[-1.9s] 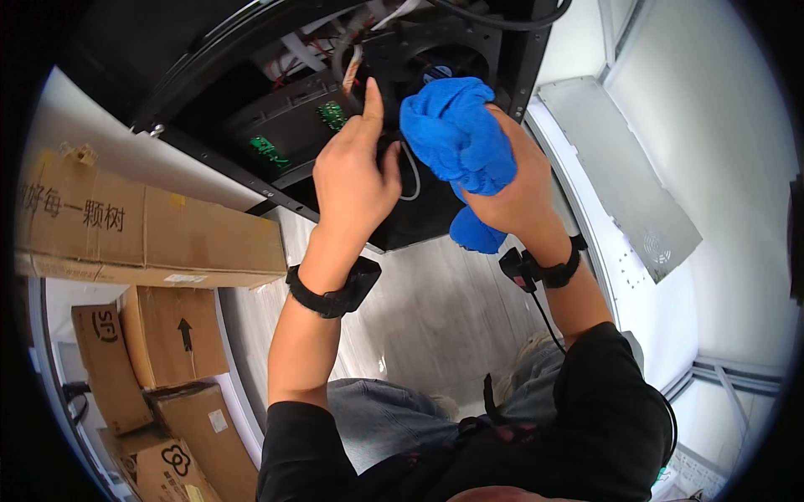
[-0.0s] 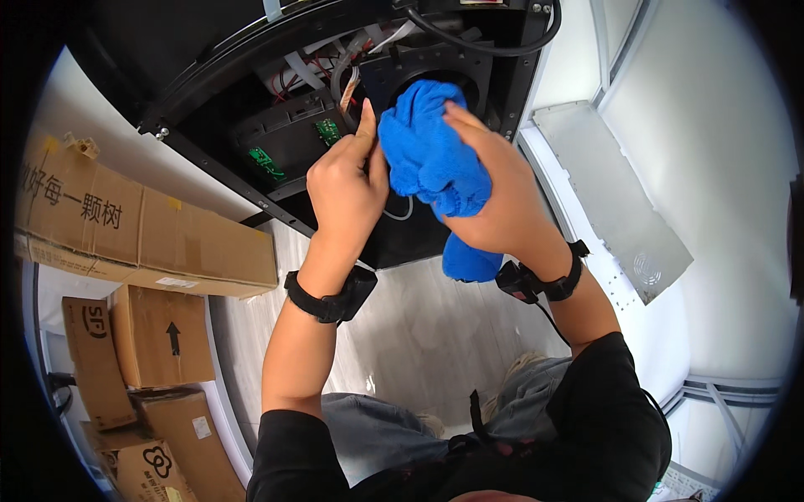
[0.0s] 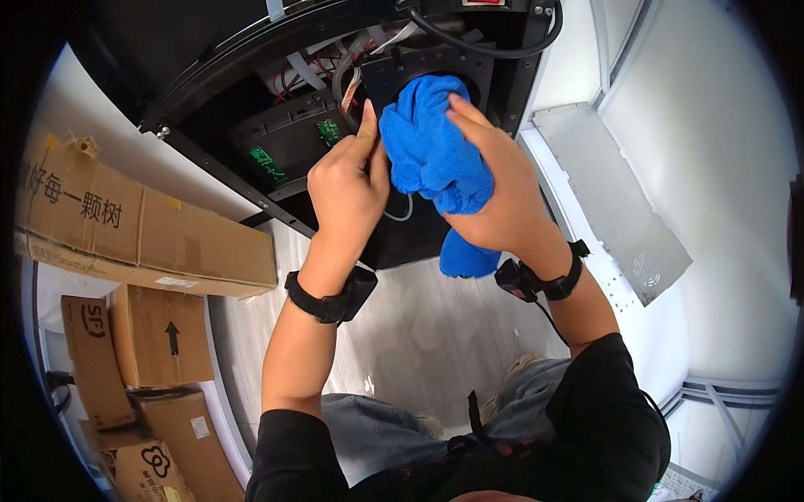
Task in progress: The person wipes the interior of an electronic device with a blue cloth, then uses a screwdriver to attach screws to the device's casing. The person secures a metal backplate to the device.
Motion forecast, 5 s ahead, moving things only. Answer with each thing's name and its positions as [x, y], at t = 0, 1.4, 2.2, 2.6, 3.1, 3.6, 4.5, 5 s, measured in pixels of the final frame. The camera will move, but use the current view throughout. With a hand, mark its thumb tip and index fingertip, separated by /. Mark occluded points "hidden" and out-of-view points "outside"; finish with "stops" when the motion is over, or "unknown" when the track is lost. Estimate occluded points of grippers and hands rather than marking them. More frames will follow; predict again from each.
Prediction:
blue cloth: [436, 151] [409, 158] [440, 158] [432, 167] [419, 164] [451, 178] [492, 156] [462, 166]
left hand: [378, 144]/[377, 102] [388, 155]/[377, 151] [380, 144]/[380, 102] stops
right hand: [445, 195]/[445, 119] [427, 203]/[416, 114] [442, 199]/[461, 114] [461, 207]/[452, 126] [457, 204]/[448, 126] [453, 215]/[453, 123] [481, 189]/[502, 104] [477, 200]/[476, 129]

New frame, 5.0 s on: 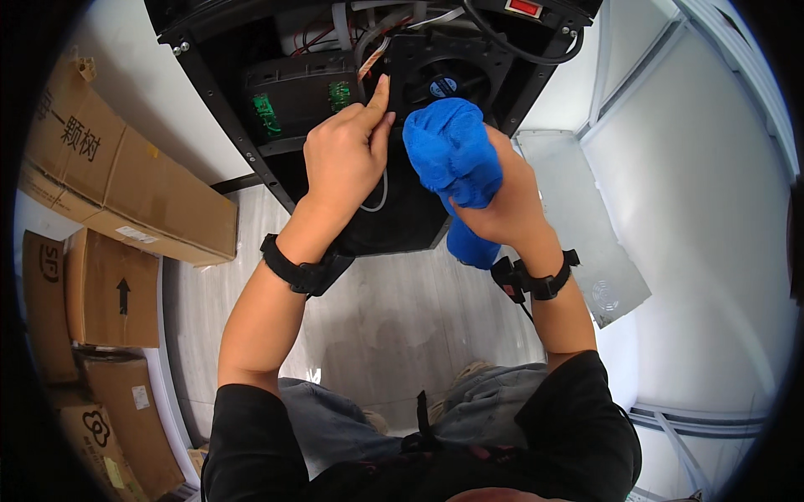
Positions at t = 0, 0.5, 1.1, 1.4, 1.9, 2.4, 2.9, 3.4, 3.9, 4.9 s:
blue cloth: [452, 157] [456, 103] [429, 93] [459, 90] [436, 92] [389, 65] [390, 53] [348, 51] [248, 80] [363, 56]
left hand: [387, 115]/[390, 79] [390, 118]/[394, 86] [383, 124]/[384, 114] [389, 115]/[393, 87] [386, 124]/[385, 121] [360, 135]/[369, 125] [299, 27]/outside [287, 14]/outside [193, 59]/outside [277, 31]/outside
right hand: [459, 193]/[474, 124] [466, 147]/[486, 65] [454, 136]/[460, 62] [474, 131]/[493, 60] [450, 129]/[471, 46] [414, 122]/[433, 32] [416, 111]/[437, 16] [385, 114]/[379, 19] [296, 120]/[257, 39] [401, 128]/[399, 20]

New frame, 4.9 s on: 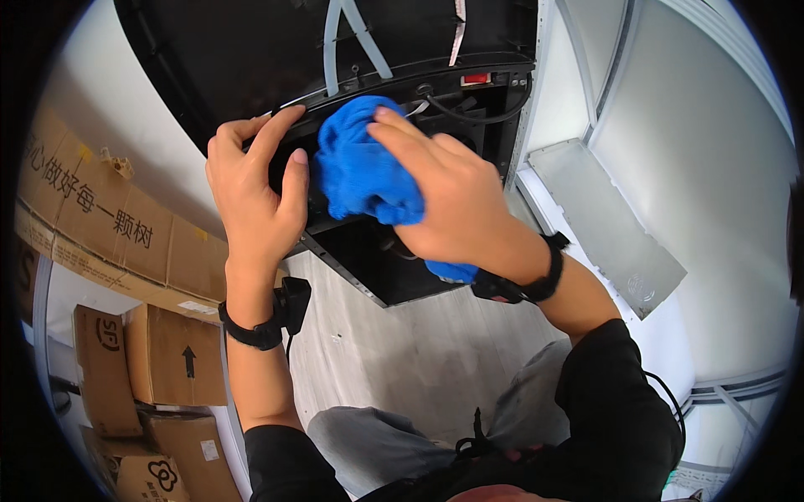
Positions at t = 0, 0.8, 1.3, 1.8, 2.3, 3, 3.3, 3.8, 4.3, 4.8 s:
blue cloth: [364, 166] [433, 200] [459, 236] hidden hidden hidden hidden hidden hidden hidden
left hand: [298, 154]/[297, 110] [301, 154]/[297, 112] [412, 283]/[374, 205] unknown
right hand: [406, 205]/[381, 132] [454, 245]/[461, 146] [455, 338]/[477, 242] unknown

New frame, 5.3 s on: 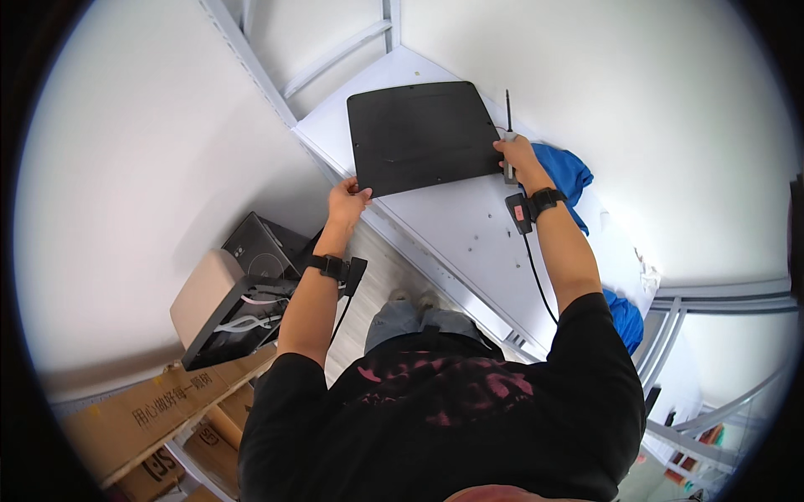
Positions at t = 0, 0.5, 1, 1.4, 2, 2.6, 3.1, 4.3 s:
gray-handled screwdriver: [509, 138] [499, 163] [366, 248] [314, 298] [304, 276] [303, 276] [305, 275] [296, 281]
black cover panel: [422, 137] [361, 179] [298, 304] [266, 338] [262, 326] [258, 327] [257, 327] [238, 337]
left hand: [370, 190]/[363, 180] [334, 290]/[315, 289] [288, 358]/[280, 357] [246, 364]/[244, 364] [241, 354]/[240, 355] [241, 356]/[239, 356] [242, 354]/[239, 356] [216, 348]/[191, 339]
right hand: [495, 142]/[499, 144] [483, 166]/[475, 150] [354, 256]/[356, 238] [302, 298]/[305, 285] [293, 281]/[299, 269] [292, 279]/[300, 267] [293, 277]/[299, 267] [282, 281]/[294, 259]

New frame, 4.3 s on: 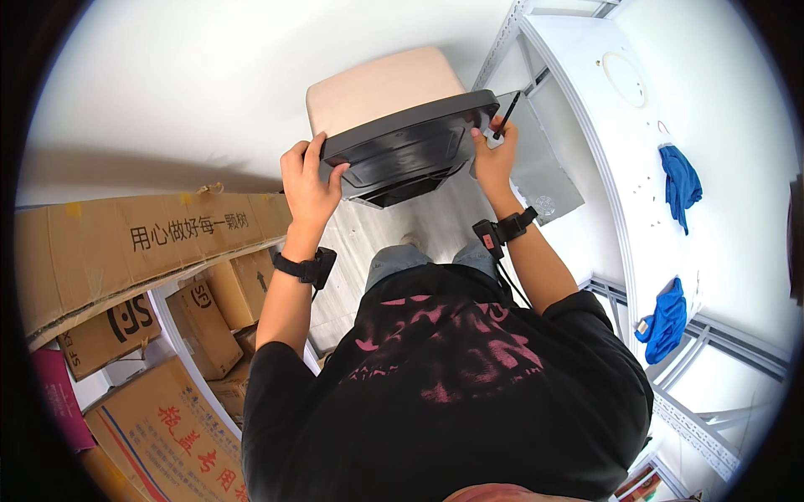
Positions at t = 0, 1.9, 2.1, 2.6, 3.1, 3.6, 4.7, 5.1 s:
gray-handled screwdriver: [496, 136] [538, 162] [574, 200] [638, 272] [649, 261] [641, 226] [492, 232] [445, 221]
black cover panel: [408, 156] [408, 153] [377, 156] [385, 139] stops
small metal screw: hidden hidden hidden [658, 200] [656, 186] [652, 169] [447, 173] [403, 163]
left hand: [343, 165]/[323, 134] [396, 143]/[386, 108] [494, 137]/[499, 124] [639, 196]/[647, 195] [640, 188]/[641, 189] [645, 156]/[645, 159] [437, 161]/[444, 165] [396, 156]/[405, 160]
right hand: [473, 129]/[497, 117] [521, 151]/[526, 152] [563, 212]/[572, 191] [630, 285]/[637, 273] [641, 278]/[649, 264] [638, 252]/[643, 231] [504, 264]/[506, 236] [463, 245]/[463, 230]

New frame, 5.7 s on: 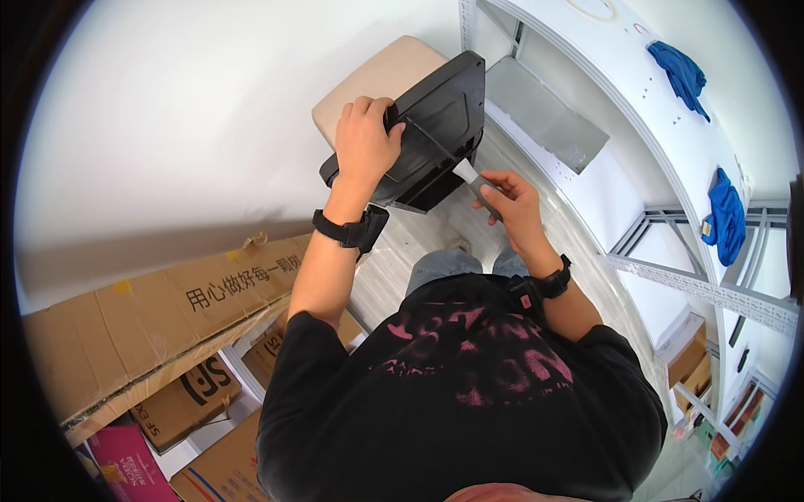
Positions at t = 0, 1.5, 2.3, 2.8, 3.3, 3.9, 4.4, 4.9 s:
gray-handled screwdriver: [464, 169] [461, 155] [462, 152] [460, 152] [457, 154] [553, 154] [669, 177] [695, 176]
black cover panel: [421, 141] [422, 138] [422, 136] [421, 136] [421, 136] [422, 134] [388, 135] [388, 135]
left hand: [399, 126]/[391, 104] [402, 118]/[392, 102] [404, 120]/[393, 105] [403, 120]/[392, 106] [401, 120]/[390, 103] [431, 97]/[422, 82] [656, 119]/[656, 112] [667, 119]/[666, 116]
right hand: [484, 188]/[482, 174] [487, 188]/[507, 166] [495, 183]/[514, 165] [493, 187]/[508, 166] [493, 179]/[485, 172] [580, 188]/[563, 175] [671, 207]/[669, 194] [699, 203]/[697, 189]

